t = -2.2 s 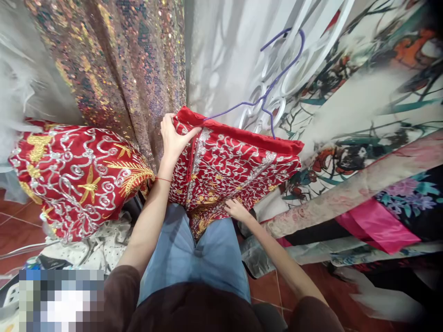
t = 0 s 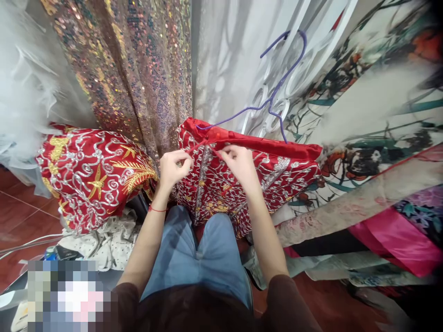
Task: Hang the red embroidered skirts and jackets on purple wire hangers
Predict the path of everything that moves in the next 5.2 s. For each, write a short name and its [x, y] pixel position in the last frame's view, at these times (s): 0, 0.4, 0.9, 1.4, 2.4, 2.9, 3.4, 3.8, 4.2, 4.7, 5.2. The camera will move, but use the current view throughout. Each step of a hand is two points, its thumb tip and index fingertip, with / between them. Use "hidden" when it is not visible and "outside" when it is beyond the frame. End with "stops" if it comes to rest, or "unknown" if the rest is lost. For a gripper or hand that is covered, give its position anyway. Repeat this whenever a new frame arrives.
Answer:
red embroidered skirt: [235, 183] [235, 183] [235, 183] [237, 179] [236, 176] [238, 171] [241, 173] [244, 174] [245, 169] [240, 174] [245, 175]
left hand: [190, 156]/[194, 163] [209, 153]/[207, 154] [208, 156]/[208, 150] [200, 142]/[199, 144] [181, 122]/[181, 123] [190, 118]/[196, 117] [193, 118]/[196, 121] [199, 120]/[196, 132] [198, 123]/[196, 139] [197, 122]/[198, 118] unknown
right hand: [218, 149]/[219, 157] [216, 145]/[208, 140] [208, 149]/[202, 147] [216, 144]/[212, 143] [238, 144]/[235, 145] [283, 153]/[287, 143] [309, 150]/[305, 152] [309, 142]/[310, 143] [307, 144]/[303, 157] [302, 140]/[315, 133] [120, 190]/[89, 180]

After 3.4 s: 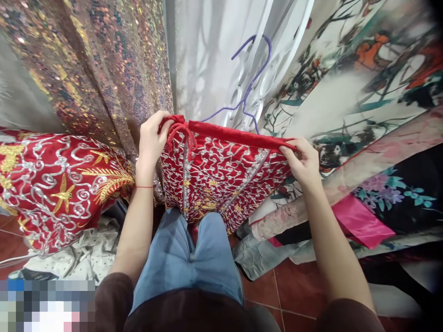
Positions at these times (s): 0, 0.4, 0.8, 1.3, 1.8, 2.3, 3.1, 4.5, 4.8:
red embroidered skirt: [221, 172] [226, 173] [226, 168] [221, 174] [205, 164] stops
red and gold embroidered jacket: [59, 186] [59, 186] [59, 186] [59, 186] [59, 186] [76, 165] [156, 164] [165, 139] [163, 138]
left hand: [172, 120]/[175, 122] [178, 121]/[177, 133] [178, 124]/[177, 141] [176, 123]/[177, 119] unknown
right hand: [283, 147]/[279, 149] [282, 140]/[284, 141] [281, 142]/[279, 154] [277, 138]/[287, 131] [94, 200]/[53, 192] [74, 74]/[96, 95] [172, 142]/[172, 141] [193, 74]/[199, 78] [200, 91]/[202, 95]

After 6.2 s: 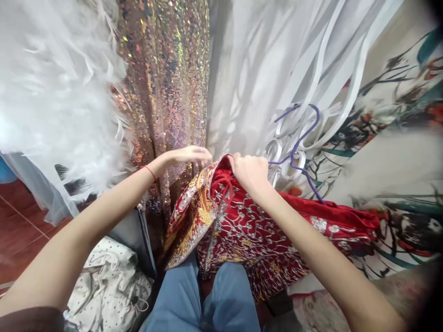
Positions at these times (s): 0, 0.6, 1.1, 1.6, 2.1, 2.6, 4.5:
red and gold embroidered jacket: [194, 203] [201, 184] [199, 211] [197, 213] [197, 214] [198, 209] [202, 206]
left hand: [212, 157]/[211, 158] [206, 156]/[203, 159] [246, 181]/[233, 185] [248, 179]/[226, 186] [247, 185]/[233, 191] [243, 188]/[232, 190] [242, 184]/[229, 186]
right hand: [231, 156]/[239, 164] [233, 153]/[239, 161] [273, 164]/[273, 166] [267, 202]/[259, 201] [264, 206]/[258, 209] unknown

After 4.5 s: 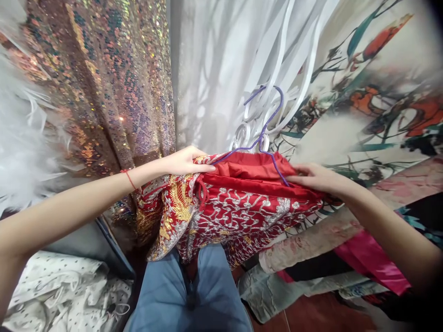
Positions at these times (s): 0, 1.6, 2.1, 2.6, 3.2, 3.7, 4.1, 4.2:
red and gold embroidered jacket: [176, 198] [255, 178] [260, 203] [268, 211] [242, 192] [237, 202] [232, 200] [234, 199]
purple wire hanger: [261, 138] [261, 138] [261, 138] [265, 129] [260, 132] [256, 129] stops
left hand: [216, 170]/[203, 173] [188, 163]/[179, 177] [225, 182]/[212, 191] [253, 168]/[262, 153] [275, 168]/[261, 155] [268, 154]/[266, 152] [262, 154]/[265, 149] [262, 159]/[267, 150]

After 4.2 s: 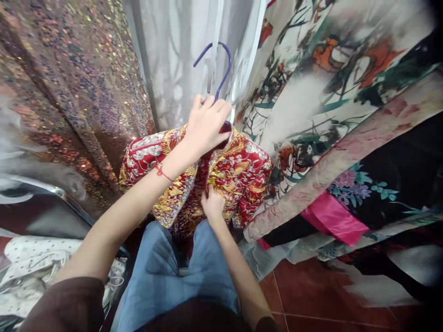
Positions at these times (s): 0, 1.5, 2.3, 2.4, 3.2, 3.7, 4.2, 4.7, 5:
red and gold embroidered jacket: [208, 175] [205, 163] [210, 177] [212, 177] [200, 177] [207, 179] [206, 178] [210, 176] [208, 172]
purple wire hanger: [217, 97] [215, 106] stops
left hand: [224, 130]/[229, 120] [182, 157]/[184, 147] [139, 122]/[142, 123] [148, 120]/[150, 127] [148, 148]/[137, 149] [177, 212]/[158, 205] [172, 210]/[170, 210] unknown
right hand: [203, 192]/[204, 191] [193, 171]/[197, 169] [290, 180]/[281, 177] [304, 180]/[287, 180] [253, 154]/[259, 151] [182, 216]/[184, 210] [175, 200]/[179, 202] [197, 213]/[198, 222] [201, 232]/[202, 235]

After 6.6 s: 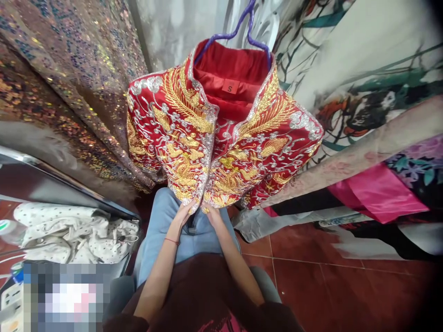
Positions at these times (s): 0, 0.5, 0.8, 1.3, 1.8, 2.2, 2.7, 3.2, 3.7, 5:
left hand: [197, 200]/[195, 194] [201, 203]/[198, 196] [203, 201]/[199, 194] [203, 202]/[203, 204] [206, 200]/[207, 200] [209, 204]/[209, 197] [210, 203]/[210, 198] [209, 205]/[202, 196] [206, 203]/[201, 196] [206, 209]/[203, 203]
right hand: [203, 202]/[206, 196] [204, 206]/[208, 195] [206, 202]/[208, 194] [210, 208]/[210, 202] [209, 210]/[213, 198] [214, 209]/[220, 196] [212, 210]/[218, 198] [213, 204]/[220, 195] [210, 206]/[216, 195] [207, 210]/[208, 214]

